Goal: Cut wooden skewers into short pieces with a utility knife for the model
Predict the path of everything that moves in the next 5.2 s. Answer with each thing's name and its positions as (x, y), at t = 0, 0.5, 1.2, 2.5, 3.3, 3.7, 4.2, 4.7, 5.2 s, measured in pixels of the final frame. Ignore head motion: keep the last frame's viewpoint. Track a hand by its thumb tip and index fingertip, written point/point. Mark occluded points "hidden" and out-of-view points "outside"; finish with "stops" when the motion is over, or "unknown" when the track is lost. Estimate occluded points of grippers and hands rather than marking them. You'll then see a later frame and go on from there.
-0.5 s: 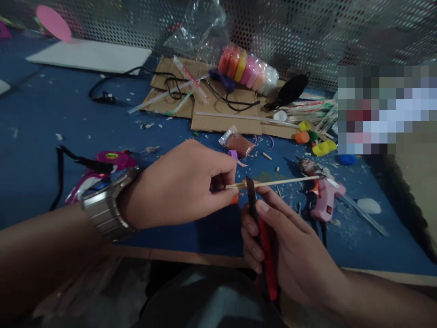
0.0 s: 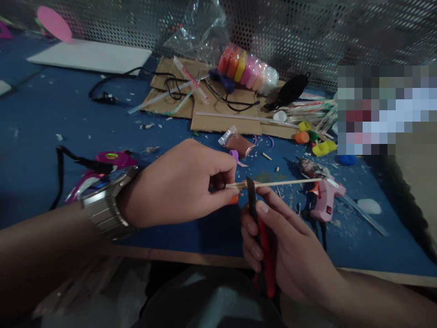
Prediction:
red and black utility knife: (263, 240) (273, 240) (302, 231) outside (284, 272) (279, 252) (263, 235) (251, 224) (247, 222)
long wooden skewer: (274, 183) (296, 182) (345, 166) (318, 268) (302, 221) (289, 211) (270, 204) stops
stick model with colored caps: (234, 181) (233, 182) (210, 167) (195, 162) stops
left hand: (236, 191)/(223, 195) (236, 182)/(226, 189) (202, 161)/(201, 165) (271, 275)/(263, 290) (255, 233)/(244, 247) (250, 228)/(243, 236) (240, 215)/(237, 227) (236, 215)/(233, 224) (236, 213)/(234, 221)
right hand: (253, 201)/(248, 195) (263, 200)/(259, 197) (294, 182)/(296, 183) (293, 292)/(285, 287) (266, 270)/(282, 274) (276, 250)/(278, 260) (268, 240)/(251, 213) (262, 236)/(246, 209) (259, 234)/(243, 209)

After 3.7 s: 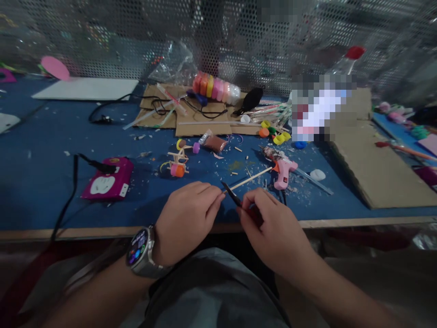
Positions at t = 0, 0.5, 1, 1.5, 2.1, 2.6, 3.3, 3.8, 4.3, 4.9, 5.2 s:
red and black utility knife: (244, 209) (237, 205) (229, 200) (227, 201) (224, 201) (224, 201) (223, 203) (224, 202) (223, 202) (224, 202) (226, 206)
long wooden skewer: (247, 179) (239, 181) (240, 180) (240, 181) (239, 179) stops
left hand: (222, 195)/(220, 205) (218, 192)/(217, 203) (216, 194)/(216, 203) (215, 193)/(216, 201) (234, 222)/(219, 189) (231, 222)/(218, 190) stops
right hand: (243, 209)/(243, 213) (241, 207)/(228, 191) (237, 206)/(224, 190) (236, 207)/(223, 192) (237, 210)/(218, 192) (235, 210)/(218, 194) (235, 210)/(221, 196) (234, 210)/(221, 197) (231, 206)/(220, 196) (230, 204)/(219, 197) (234, 208)/(222, 196)

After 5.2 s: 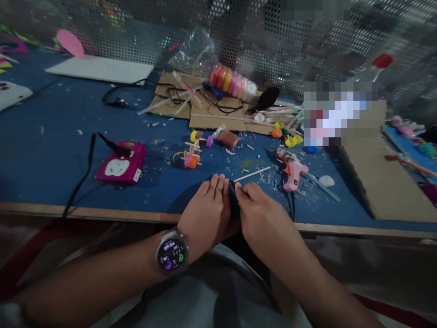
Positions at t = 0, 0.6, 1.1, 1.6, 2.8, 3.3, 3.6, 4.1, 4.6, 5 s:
red and black utility knife: (234, 200) (231, 199) (235, 201) (234, 199) (263, 177) (262, 159) (257, 169) (257, 190) (249, 194) (252, 193)
long wooden skewer: (248, 175) (249, 170) (247, 175) (246, 174) (239, 172) (241, 169) stops
left hand: (237, 214)/(228, 181) (234, 216)/(228, 180) (238, 215)/(228, 181) (239, 215)/(229, 181) (237, 205)/(227, 180) (221, 181)/(217, 187) (216, 176)/(216, 183) (219, 179)/(221, 183) (221, 182)/(221, 183) (224, 185)/(222, 185)
right hand: (243, 203)/(230, 191) (236, 197)/(225, 191) (243, 202)/(233, 188) (241, 201)/(228, 195) (261, 178)/(247, 163) (257, 156)/(247, 147) (260, 172)/(244, 152) (248, 189)/(239, 192) (243, 200)/(225, 196) (246, 196)/(241, 201)

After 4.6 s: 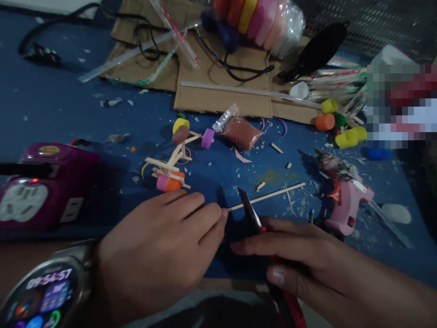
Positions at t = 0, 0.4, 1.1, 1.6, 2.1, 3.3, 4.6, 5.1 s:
red and black utility knife: (273, 260) (279, 259) (263, 257) (260, 254) (260, 254) (259, 250) (280, 275) (274, 267)
left hand: (223, 233)/(224, 218) (227, 236)/(225, 223) (228, 235)/(225, 222) (226, 238)/(225, 221) (225, 237)/(227, 219) (222, 226)/(239, 203) (240, 220)/(246, 213) unknown
right hand: (262, 269)/(228, 252) (267, 263)/(257, 271) (257, 266)/(266, 290) (254, 264)/(268, 291) (255, 265)/(267, 293) (255, 263)/(264, 289) (262, 282)/(264, 280) (261, 277)/(260, 275)

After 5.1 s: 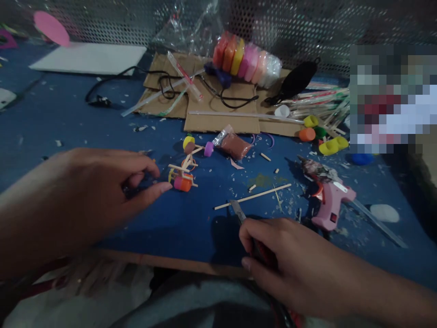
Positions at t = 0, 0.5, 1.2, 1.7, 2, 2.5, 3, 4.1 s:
yellow plastic ring strip: (171, 175) (167, 170) (171, 169) (154, 140) (158, 138) stops

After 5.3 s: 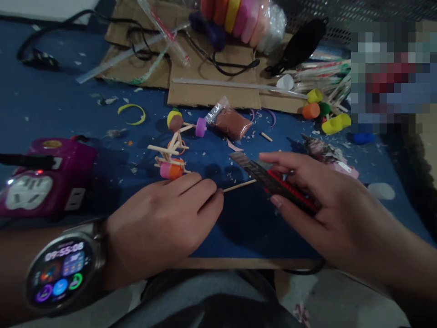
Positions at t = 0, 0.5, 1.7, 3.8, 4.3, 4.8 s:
red and black utility knife: (287, 189) (268, 232) (254, 236) hidden hidden (389, 180)
left hand: (210, 205)/(217, 198) (205, 218)/(219, 204) (209, 221)/(217, 211) (202, 211)/(222, 195) stops
right hand: (275, 195)/(256, 159) (269, 236)/(252, 190) (257, 243)/(241, 195) unknown

